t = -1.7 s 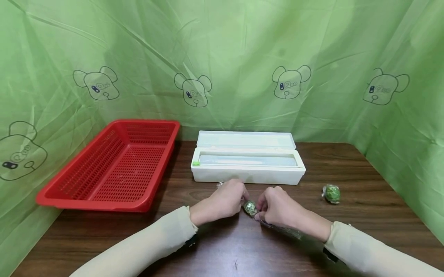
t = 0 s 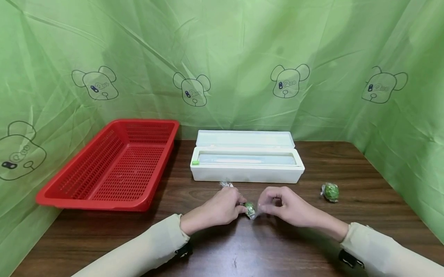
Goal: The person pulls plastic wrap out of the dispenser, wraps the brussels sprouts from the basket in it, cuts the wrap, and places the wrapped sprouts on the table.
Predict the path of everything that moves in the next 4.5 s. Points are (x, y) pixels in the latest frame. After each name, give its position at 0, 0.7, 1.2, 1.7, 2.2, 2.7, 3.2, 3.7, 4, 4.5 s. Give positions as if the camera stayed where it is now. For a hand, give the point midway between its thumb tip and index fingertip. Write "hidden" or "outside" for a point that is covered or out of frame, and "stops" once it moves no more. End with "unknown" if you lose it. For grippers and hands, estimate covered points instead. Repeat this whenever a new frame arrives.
small brussels sprout in plastic wrap: (250, 209) (248, 210) (247, 213) (247, 213) (247, 213) (246, 211) (246, 211) (247, 211) (248, 213) (249, 220)
left hand: (247, 209) (240, 213) (235, 203) (241, 198) (246, 203) (244, 207) (248, 210) (248, 209) (243, 208) (243, 212)
right hand: (259, 212) (248, 207) (248, 209) (249, 209) (248, 205) (247, 197) (247, 194) (250, 204) (251, 214) (251, 223)

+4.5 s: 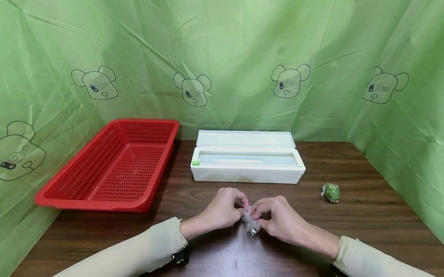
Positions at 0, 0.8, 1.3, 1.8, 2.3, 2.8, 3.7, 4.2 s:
small brussels sprout in plastic wrap: (250, 221) (247, 220) (248, 213) (245, 214) (245, 212) stops
left hand: (244, 213) (246, 228) (245, 217) (248, 214) (246, 211) (245, 212) stops
right hand: (252, 223) (250, 228) (250, 220) (248, 220) (244, 211) stops

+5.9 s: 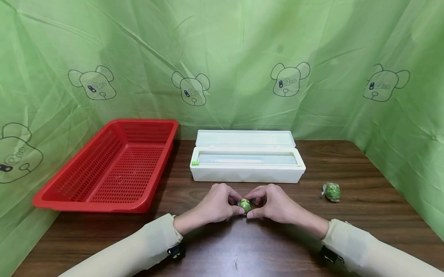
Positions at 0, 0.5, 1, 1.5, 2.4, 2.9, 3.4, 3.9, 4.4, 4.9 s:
larger brussels sprout in plastic wrap: (332, 192) (332, 192) (332, 192) (332, 192) (332, 192) (332, 192) (333, 192) (327, 194) (311, 199) (290, 202)
left hand: (243, 210) (243, 210) (244, 211) (250, 198) (299, 201) (308, 200) (311, 198) (313, 198) (309, 196) (295, 192)
right hand: (244, 210) (244, 210) (245, 210) (256, 203) (325, 194) (338, 193) (336, 192) (330, 194) (312, 200) (291, 204)

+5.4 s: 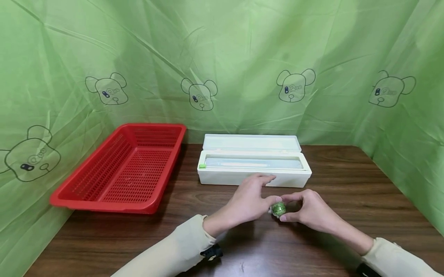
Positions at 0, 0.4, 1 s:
left hand: (278, 187) (264, 186) unknown

